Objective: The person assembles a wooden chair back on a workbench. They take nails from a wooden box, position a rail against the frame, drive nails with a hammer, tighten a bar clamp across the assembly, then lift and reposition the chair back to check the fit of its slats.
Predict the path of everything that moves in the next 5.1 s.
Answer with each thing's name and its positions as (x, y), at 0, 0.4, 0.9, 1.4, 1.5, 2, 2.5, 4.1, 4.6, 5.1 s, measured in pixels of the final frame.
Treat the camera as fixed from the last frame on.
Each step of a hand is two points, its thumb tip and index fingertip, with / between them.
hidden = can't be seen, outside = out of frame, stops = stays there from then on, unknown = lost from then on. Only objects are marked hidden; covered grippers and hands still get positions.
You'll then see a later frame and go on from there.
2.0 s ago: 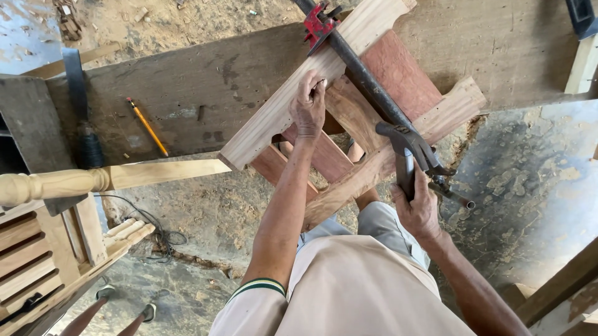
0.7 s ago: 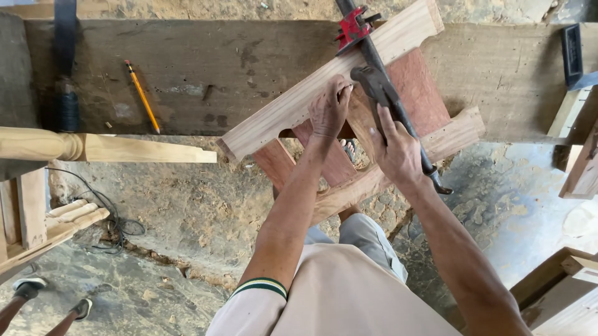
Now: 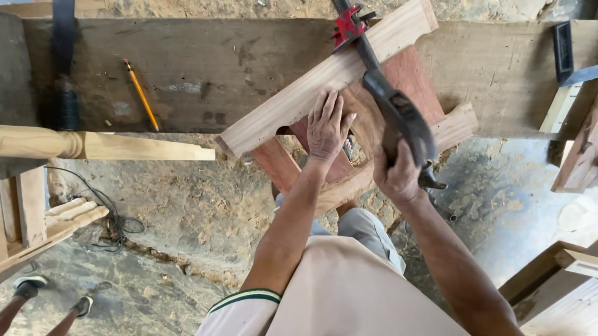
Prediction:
claw hammer: (400, 117) (399, 109) (392, 107) (367, 100) (371, 94) (379, 99) (369, 81) hidden hidden (319, 129)
left hand: (353, 114)/(339, 96) (352, 113)/(339, 95) (353, 113)/(341, 95) (353, 115)/(341, 97) (353, 116)/(341, 98) (353, 115)/(338, 96) (344, 123)/(343, 101) (34, 188)/(36, 188) (65, 156)/(67, 155) unknown
right hand: (378, 142)/(389, 131) (379, 141)/(399, 129) (371, 138)/(387, 119) (367, 133)/(377, 110) (367, 133)/(381, 106) (369, 136)/(385, 117) (365, 115)/(380, 90) unknown

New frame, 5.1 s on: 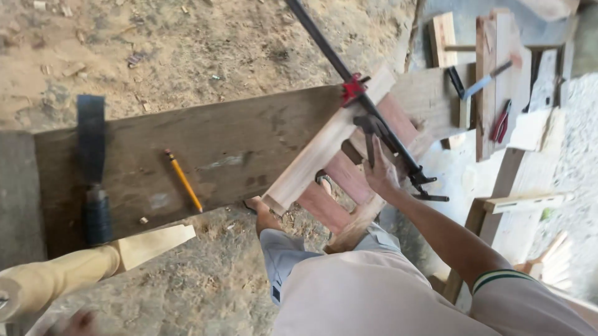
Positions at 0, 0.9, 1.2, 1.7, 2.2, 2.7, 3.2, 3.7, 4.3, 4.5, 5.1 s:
claw hammer: (369, 133) (431, 143) (456, 117) (452, 88) (413, 77) (445, 61) (454, 68) (460, 71) (408, 75) (427, 69) (393, 82)
small nail: hidden (388, 77) (375, 84) (379, 83) (382, 81) (380, 79) hidden hidden hidden hidden hidden
right hand: (365, 161)/(378, 134) (430, 167)/(442, 145) (449, 143)/(470, 119) (448, 118)/(464, 91) (424, 105)/(424, 80) (448, 94)/(455, 72) (447, 98)/(463, 76) (446, 93)/(460, 72) (418, 96)/(420, 75) (424, 101)/(438, 78) (404, 107)/(407, 86)

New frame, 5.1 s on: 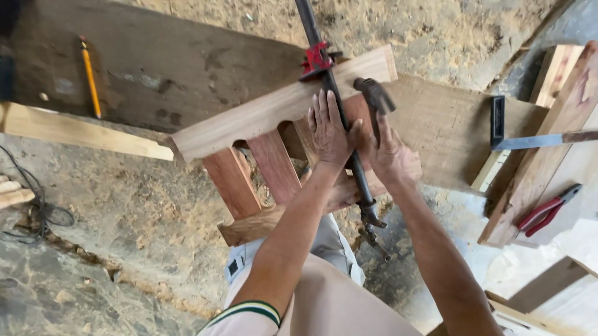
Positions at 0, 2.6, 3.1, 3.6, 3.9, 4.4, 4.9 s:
claw hammer: (375, 101) hidden (249, 186) (276, 275) (345, 307) (399, 313) (385, 300)
bent nail: hidden hidden hidden hidden (278, 251) (267, 225) (259, 233)
left hand: (360, 120)/(327, 92) outside outside (220, 253)/(220, 249) (287, 254)/(287, 251) (278, 224)/(276, 224) (265, 235)/(264, 233)

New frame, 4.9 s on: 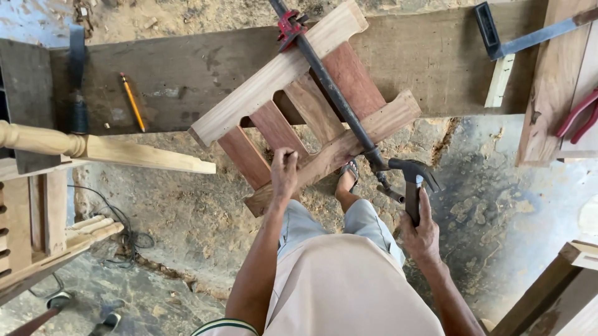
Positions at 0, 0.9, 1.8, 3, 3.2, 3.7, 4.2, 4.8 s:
claw hammer: (413, 184) (310, 172) (261, 182) (270, 167) (278, 166) (264, 197) (249, 199) (241, 188)
bent nail: (290, 154) (230, 226) hidden (83, 149) (13, 148) hidden hidden (219, 140)
left hand: (295, 154)/(295, 155) (231, 224)/(231, 219) (39, 223)/(37, 221) (74, 144)/(80, 145) (18, 148)/(17, 148) (143, 127)/(143, 127) (198, 110)/(195, 109) (213, 143)/(217, 137)
right hand: (402, 213)/(424, 189) (316, 203)/(321, 171) (266, 212)/(269, 179) (261, 188)/(279, 165) (269, 188)/(286, 165) (251, 218)/(273, 199) (230, 219)/(257, 206) (230, 211)/(252, 191)

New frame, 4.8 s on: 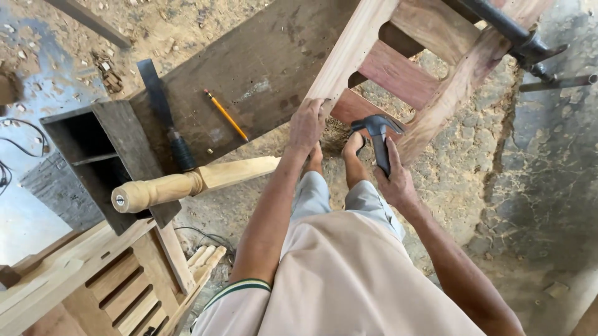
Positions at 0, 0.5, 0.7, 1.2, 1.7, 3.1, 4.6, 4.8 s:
claw hammer: (378, 138) (379, 140) (384, 137) (472, 62) outside outside outside outside
bent nail: (326, 101) (344, 75) (363, 57) outside outside outside outside outside
left hand: (322, 107)/(322, 99) (339, 81)/(339, 77) (357, 61)/(355, 60) outside outside outside outside outside
right hand: (377, 167)/(393, 135) (373, 174)/(393, 145) (375, 172)/(396, 145) (446, 111)/(472, 82) outside (493, 33)/outside outside outside

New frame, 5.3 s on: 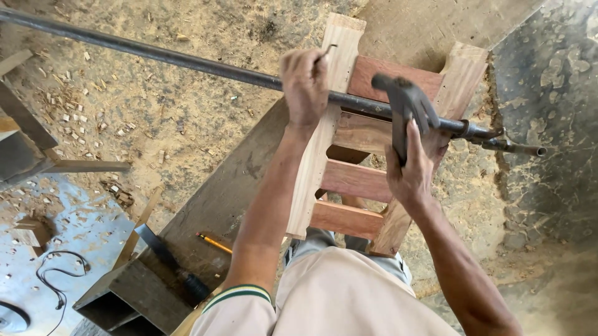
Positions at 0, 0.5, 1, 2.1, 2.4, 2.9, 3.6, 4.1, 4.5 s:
claw hammer: (405, 110) (285, 230) (206, 222) (245, 210) stops
pipe clamp with red jaw: (353, 103) (353, 103) (353, 103) (353, 103) (353, 103) (353, 103) (434, 119) (425, 68) (366, 61)
bent nail: (331, 48) (231, 217) hidden hidden hidden hidden hidden hidden hidden
left hand: (326, 61)/(325, 59) (232, 218)/(230, 217) (219, 314)/(215, 312) (221, 288)/(213, 279) (284, 269)/(280, 257) (364, 251)/(358, 240) (473, 148)/(486, 131) (472, 112)/(468, 119) (462, 110)/(457, 116)
right hand: (390, 144)/(413, 123) (315, 243)/(306, 218) (245, 231)/(231, 212) (364, 263)/(365, 248) (410, 245)/(411, 231) (481, 183)/(474, 178) (475, 122)/(463, 128) (475, 130)/(464, 137) (472, 117)/(469, 120)

